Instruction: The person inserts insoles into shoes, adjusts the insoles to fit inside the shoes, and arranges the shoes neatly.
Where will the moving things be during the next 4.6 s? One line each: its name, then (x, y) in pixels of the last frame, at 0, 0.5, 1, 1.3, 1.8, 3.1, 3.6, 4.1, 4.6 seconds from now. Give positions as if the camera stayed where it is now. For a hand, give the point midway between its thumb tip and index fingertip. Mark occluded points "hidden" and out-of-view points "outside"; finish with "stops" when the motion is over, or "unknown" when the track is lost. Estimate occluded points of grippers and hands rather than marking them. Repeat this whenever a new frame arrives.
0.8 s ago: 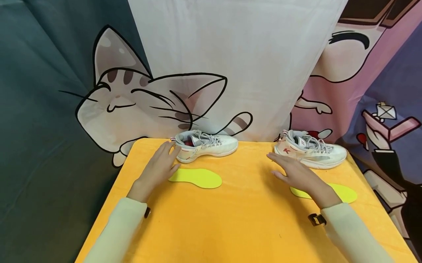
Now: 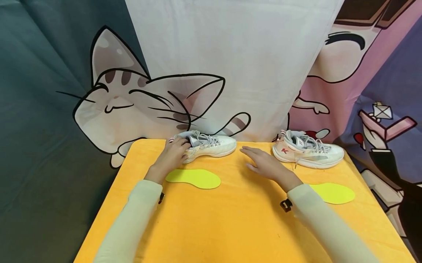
white sneaker with grey laces: (204, 146) (204, 146) (205, 146) (209, 150) (216, 158) (229, 177) (231, 178) stops
left hand: (188, 151) (188, 149) (188, 149) (193, 153) (204, 165) (216, 171) (214, 160) (217, 168) (220, 174)
right hand: (243, 158) (232, 157) (225, 156) (222, 156) (225, 158) (242, 175) (241, 187) (232, 188) (239, 185)

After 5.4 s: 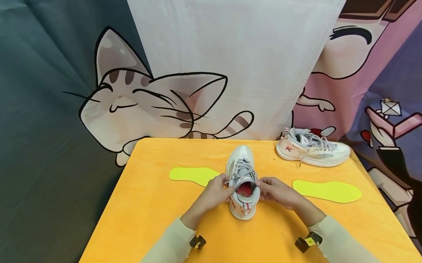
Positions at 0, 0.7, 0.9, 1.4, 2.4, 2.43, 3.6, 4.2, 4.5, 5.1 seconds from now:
left hand: (234, 187) (235, 179) (242, 179) (245, 179) (244, 160) (244, 160) (238, 167) (243, 202) (243, 203) (241, 205)
right hand: (255, 186) (256, 179) (256, 179) (256, 179) (254, 179) (254, 179) (242, 162) (241, 165) (241, 165) (242, 158)

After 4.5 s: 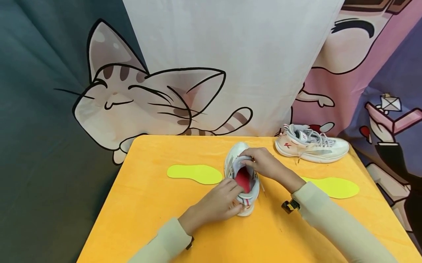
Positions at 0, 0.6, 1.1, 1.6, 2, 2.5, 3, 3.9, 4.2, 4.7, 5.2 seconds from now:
left hand: (242, 200) (240, 203) (241, 204) (242, 203) (245, 201) (237, 182) (236, 168) (232, 169) (234, 168) (236, 169) (213, 169)
right hand: (240, 162) (241, 155) (243, 153) (243, 154) (245, 159) (246, 161) (249, 167) (252, 169) (251, 169) (252, 168) (263, 171)

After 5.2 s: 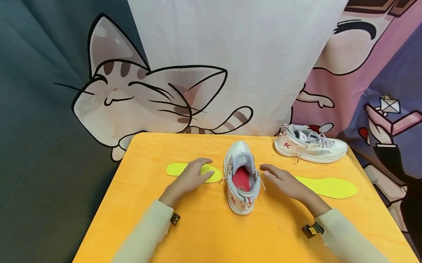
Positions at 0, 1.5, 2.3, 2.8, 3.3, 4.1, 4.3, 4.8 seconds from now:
neon yellow insole: (203, 172) (196, 172) (194, 170) (195, 162) (206, 160) (240, 164) (244, 165) (246, 164)
left hand: (213, 167) (194, 168) (190, 166) (188, 160) (196, 159) (223, 166) (227, 170) (228, 169)
right hand: (262, 170) (278, 172) (279, 173) (281, 169) (276, 159) (252, 152) (250, 152) (247, 158)

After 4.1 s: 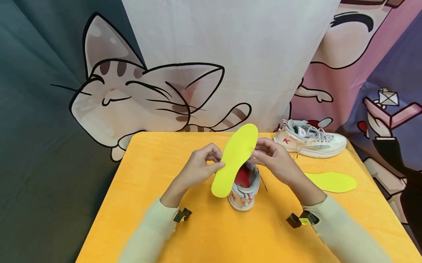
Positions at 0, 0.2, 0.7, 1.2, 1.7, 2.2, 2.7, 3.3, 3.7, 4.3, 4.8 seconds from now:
neon yellow insole: (234, 159) (238, 161) (239, 160) (236, 152) (236, 153) (239, 159) (242, 155) (242, 149) (245, 149) (247, 154) (249, 155)
left hand: (222, 163) (227, 167) (228, 166) (225, 159) (228, 151) (230, 134) (226, 137) (231, 143) (233, 139) (240, 151) (242, 155)
right hand: (250, 148) (249, 149) (246, 154) (237, 171) (240, 173) (246, 178) (248, 161) (242, 150) (247, 150) (251, 153) (253, 155)

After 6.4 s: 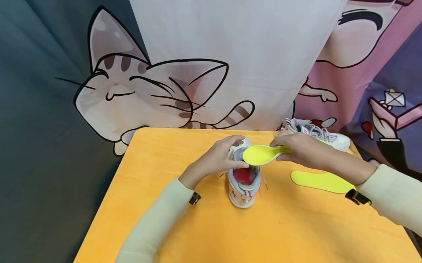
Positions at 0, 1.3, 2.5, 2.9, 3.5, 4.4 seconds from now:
white sneaker with grey laces: (243, 173) (241, 169) (239, 168) stops
neon yellow insole: (272, 153) (283, 162) (272, 157) (266, 160) (264, 156) (250, 158)
left hand: (247, 152) (237, 149) stops
right hand: (274, 156) (285, 166) (278, 163) (271, 167) (267, 161) (256, 162)

